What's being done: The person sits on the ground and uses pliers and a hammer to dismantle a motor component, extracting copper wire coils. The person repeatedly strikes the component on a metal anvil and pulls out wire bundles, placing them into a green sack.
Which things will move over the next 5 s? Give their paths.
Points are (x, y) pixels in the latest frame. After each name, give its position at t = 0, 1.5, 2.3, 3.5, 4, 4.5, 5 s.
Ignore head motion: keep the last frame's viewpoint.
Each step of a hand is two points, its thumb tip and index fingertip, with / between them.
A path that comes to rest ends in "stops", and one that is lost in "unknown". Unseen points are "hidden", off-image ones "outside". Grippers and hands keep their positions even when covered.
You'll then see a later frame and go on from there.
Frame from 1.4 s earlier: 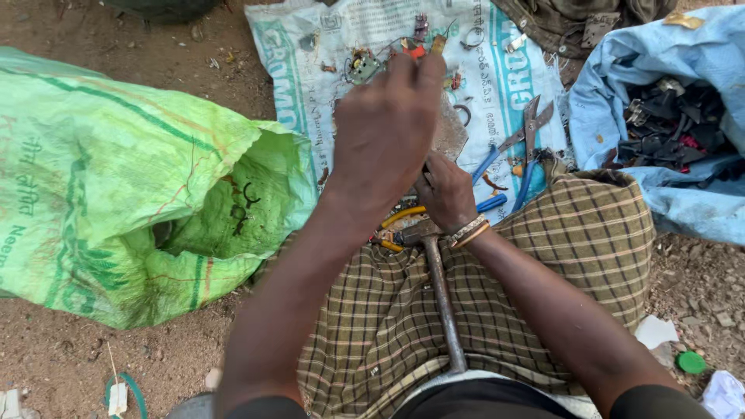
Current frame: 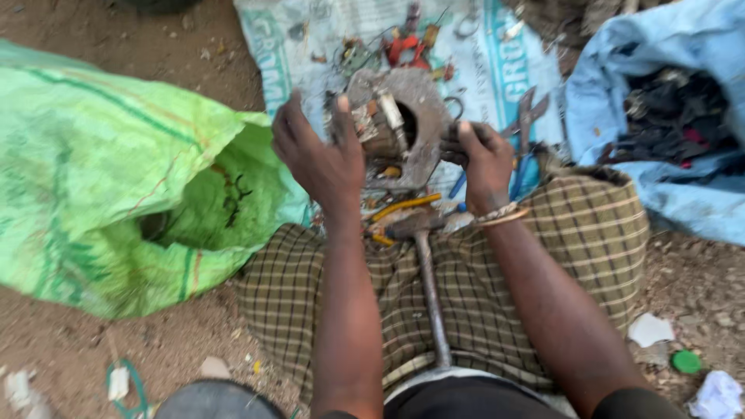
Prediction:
copper-wound motor component: (382, 126) (408, 125) (403, 120) (423, 109) (426, 112) (429, 113) (425, 105)
blue-handled screwdriver: (461, 208) (461, 208) (461, 208) (489, 186) (453, 144) (450, 140) (440, 118)
left hand: (355, 112)/(328, 116) (405, 145)/(385, 94) (407, 148)/(389, 98) (437, 99)/(425, 61) (423, 81)/(432, 62) (423, 81)/(430, 63) (416, 94)/(410, 65)
right hand: (460, 130)/(451, 129) (435, 95)/(455, 76) (428, 121)/(428, 91) (508, 197)/(502, 180) (463, 159)/(463, 136) (462, 155)/(462, 132) (455, 136)/(448, 111)

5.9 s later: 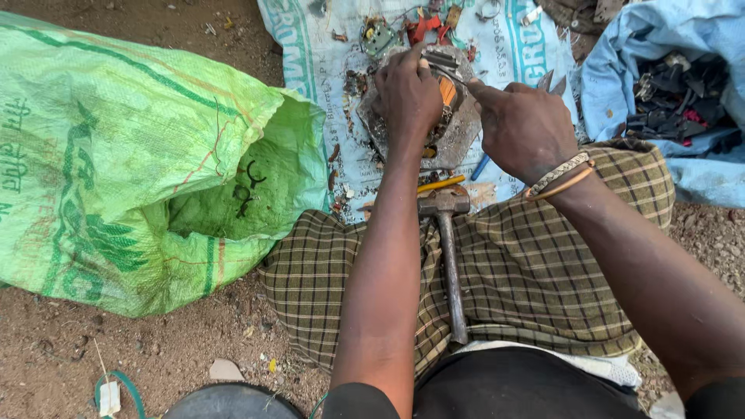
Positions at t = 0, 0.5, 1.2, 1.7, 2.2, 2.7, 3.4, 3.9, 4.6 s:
copper-wound motor component: (440, 87) (440, 86) (441, 93) (437, 105) (429, 110) (432, 104) (434, 106) (438, 105) (432, 101)
blue-handled screwdriver: (470, 86) (473, 97) (481, 109) (515, 111) (512, 119) (501, 113) (525, 133) (519, 129) (535, 86)
left hand: (422, 67)/(423, 48) (425, 76)/(422, 47) (434, 56)/(429, 42) (438, 62)/(431, 57) (432, 67)/(432, 54) (437, 59)/(432, 51) (446, 68)/(422, 47) (440, 43)/(421, 20) (418, 68)/(417, 48)
right hand: (485, 104)/(469, 82) (475, 115)/(461, 89) (463, 130)/(457, 97) (496, 128)/(503, 99) (484, 135)/(485, 113) (471, 128)/(474, 103) (497, 146)/(503, 123) (494, 141)/(496, 125) (498, 102)/(490, 87)

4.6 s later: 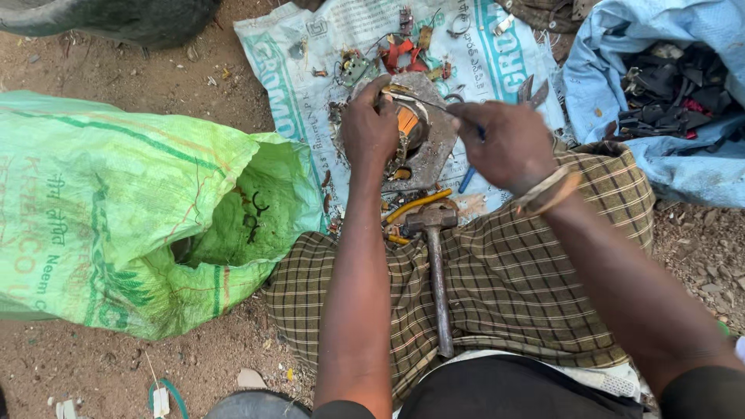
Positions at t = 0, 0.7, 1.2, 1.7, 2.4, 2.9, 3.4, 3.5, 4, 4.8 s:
copper-wound motor component: (404, 122) (409, 121) (397, 135) (399, 134) (382, 147) (403, 117) (395, 128) (399, 134) (395, 134) (402, 135)
blue-handled screwdriver: (459, 116) (448, 111) (457, 133) (454, 133) (471, 158) (519, 126) (520, 132) stops
metal-handled hammer: (436, 270) (436, 270) (436, 270) (436, 270) (436, 270) (436, 270) (426, 263) (423, 263) (406, 257) (417, 206)
left hand: (388, 93)/(386, 74) (392, 96)/(391, 71) (400, 82)/(394, 81) (401, 82)/(393, 82) (423, 58)/(416, 32) (423, 138)/(376, 101) (405, 160)/(369, 117) (405, 161)/(361, 117) (406, 159)/(361, 117) (407, 173)/(375, 127)
right hand: (457, 122)/(450, 108) (451, 111)/(439, 98) (460, 142)/(454, 129) (447, 140)/(443, 124) (472, 167)/(473, 150) (464, 179)/(489, 150) (427, 244)/(457, 197) (425, 238)/(456, 198) (418, 216)/(422, 220) (458, 201)/(457, 150)

